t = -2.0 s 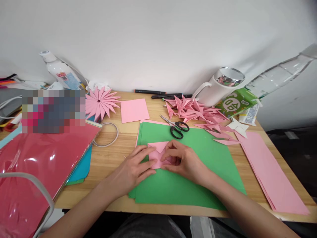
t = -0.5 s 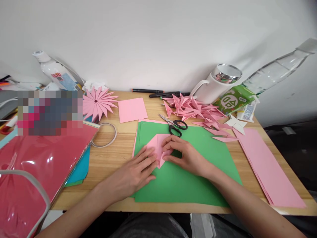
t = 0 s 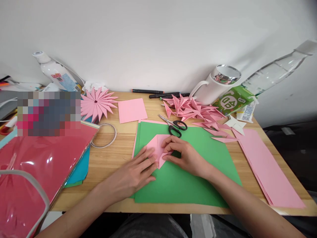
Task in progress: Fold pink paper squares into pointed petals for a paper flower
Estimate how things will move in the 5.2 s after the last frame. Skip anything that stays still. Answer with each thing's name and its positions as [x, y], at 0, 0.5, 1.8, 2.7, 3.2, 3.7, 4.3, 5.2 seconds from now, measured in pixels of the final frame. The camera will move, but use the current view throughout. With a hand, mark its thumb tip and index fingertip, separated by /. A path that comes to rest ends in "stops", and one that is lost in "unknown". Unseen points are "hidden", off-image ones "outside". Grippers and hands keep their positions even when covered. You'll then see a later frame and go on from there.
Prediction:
left hand: [156, 178]/[160, 167] [154, 179]/[160, 167] [151, 178]/[158, 171] [154, 182]/[158, 171] [154, 183]/[162, 169] [154, 184]/[161, 166] [155, 186]/[161, 167] [159, 186]/[161, 169]
right hand: [164, 156]/[168, 159] [164, 156]/[168, 158] [164, 152]/[164, 156] [164, 152]/[163, 155] [163, 152]/[162, 154] [163, 152]/[161, 155] [163, 152]/[161, 155] [173, 148]/[172, 151]

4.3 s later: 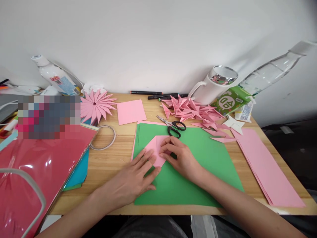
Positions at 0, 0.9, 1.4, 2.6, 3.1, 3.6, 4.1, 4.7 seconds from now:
folded pink paper square: [157, 151] [157, 152] [162, 157] [153, 153] [154, 154] [151, 151] stops
left hand: [155, 187]/[160, 169] [158, 188]/[161, 170] [158, 178]/[155, 175] [146, 162]/[152, 155] [145, 161]/[151, 157] [146, 162]/[149, 162] [147, 162]/[151, 161] [149, 163]/[152, 160]
right hand: [162, 153]/[160, 156] [172, 149]/[171, 152] [178, 144]/[164, 141] [171, 155]/[155, 152] [166, 163]/[158, 159] [160, 161]/[158, 160] [157, 153]/[156, 154] [156, 150]/[157, 152]

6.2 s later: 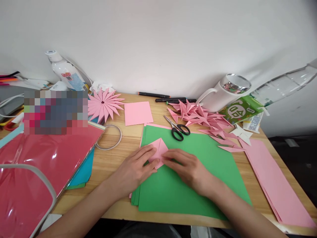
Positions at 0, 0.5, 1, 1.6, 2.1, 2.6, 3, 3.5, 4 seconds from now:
left hand: [156, 169]/[159, 161] [154, 165]/[158, 160] [153, 165]/[159, 160] [159, 166]/[161, 160] [158, 167]/[160, 164] [160, 168]/[160, 163] [158, 168]/[161, 163] [161, 164]/[161, 161] [158, 185]/[161, 161]
right hand: [171, 166]/[161, 163] [170, 177]/[158, 168] [170, 178]/[158, 169] [173, 169]/[162, 168] [177, 163]/[164, 169] [184, 160]/[169, 166] [188, 159]/[174, 163] [170, 157]/[171, 159] [163, 159]/[168, 161]

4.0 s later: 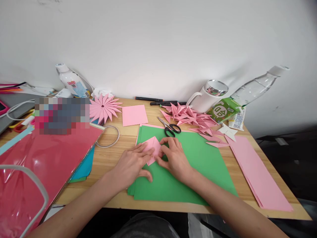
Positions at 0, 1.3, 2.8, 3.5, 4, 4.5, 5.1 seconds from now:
left hand: [152, 179]/[155, 157] [149, 160]/[154, 161] [151, 170]/[158, 164] [151, 174]/[157, 164] [150, 173]/[155, 165] [153, 176]/[159, 162] [153, 177]/[160, 163]
right hand: [157, 155]/[162, 157] [163, 156]/[156, 146] [159, 152]/[160, 153] [162, 156]/[156, 156] [161, 157]/[155, 155] [161, 160]/[153, 154] [161, 159]/[152, 151]

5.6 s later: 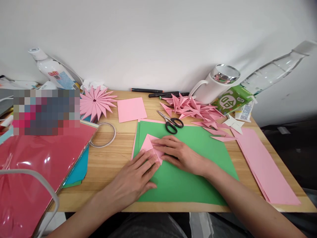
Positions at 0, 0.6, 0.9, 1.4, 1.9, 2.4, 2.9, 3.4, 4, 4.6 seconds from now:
folded pink paper square: [153, 150] [152, 150] [152, 150] [152, 150] [151, 150] [151, 150] [151, 151] [153, 151] [151, 159] [152, 156]
left hand: [156, 186]/[161, 165] [156, 184]/[161, 168] [156, 184]/[161, 167] [157, 188]/[159, 165] [160, 198]/[159, 165] [166, 197]/[158, 167] [164, 193]/[152, 165] [163, 196]/[158, 166] [145, 167]/[148, 157] [147, 162]/[154, 151]
right hand: [162, 158]/[152, 150] [162, 159]/[152, 150] [162, 159]/[152, 151] [162, 159]/[156, 153] [158, 161]/[149, 150] [158, 162]/[148, 149] [158, 161]/[148, 149] [163, 156]/[153, 147] [162, 163]/[152, 158] [160, 174]/[153, 168]

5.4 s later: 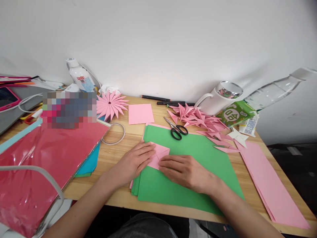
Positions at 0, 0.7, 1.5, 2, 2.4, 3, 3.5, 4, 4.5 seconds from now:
left hand: [152, 160]/[159, 153] [150, 162]/[158, 159] [152, 164]/[160, 160] [150, 161]/[160, 159] [144, 160]/[161, 158] [148, 160]/[158, 157] [146, 160]/[160, 154] [150, 162]/[153, 162] [150, 161]/[153, 161]
right hand: [166, 174]/[159, 171] [167, 174]/[158, 171] [163, 169]/[160, 170] [162, 166]/[161, 167] [163, 158]/[160, 158] [162, 155]/[158, 156] stops

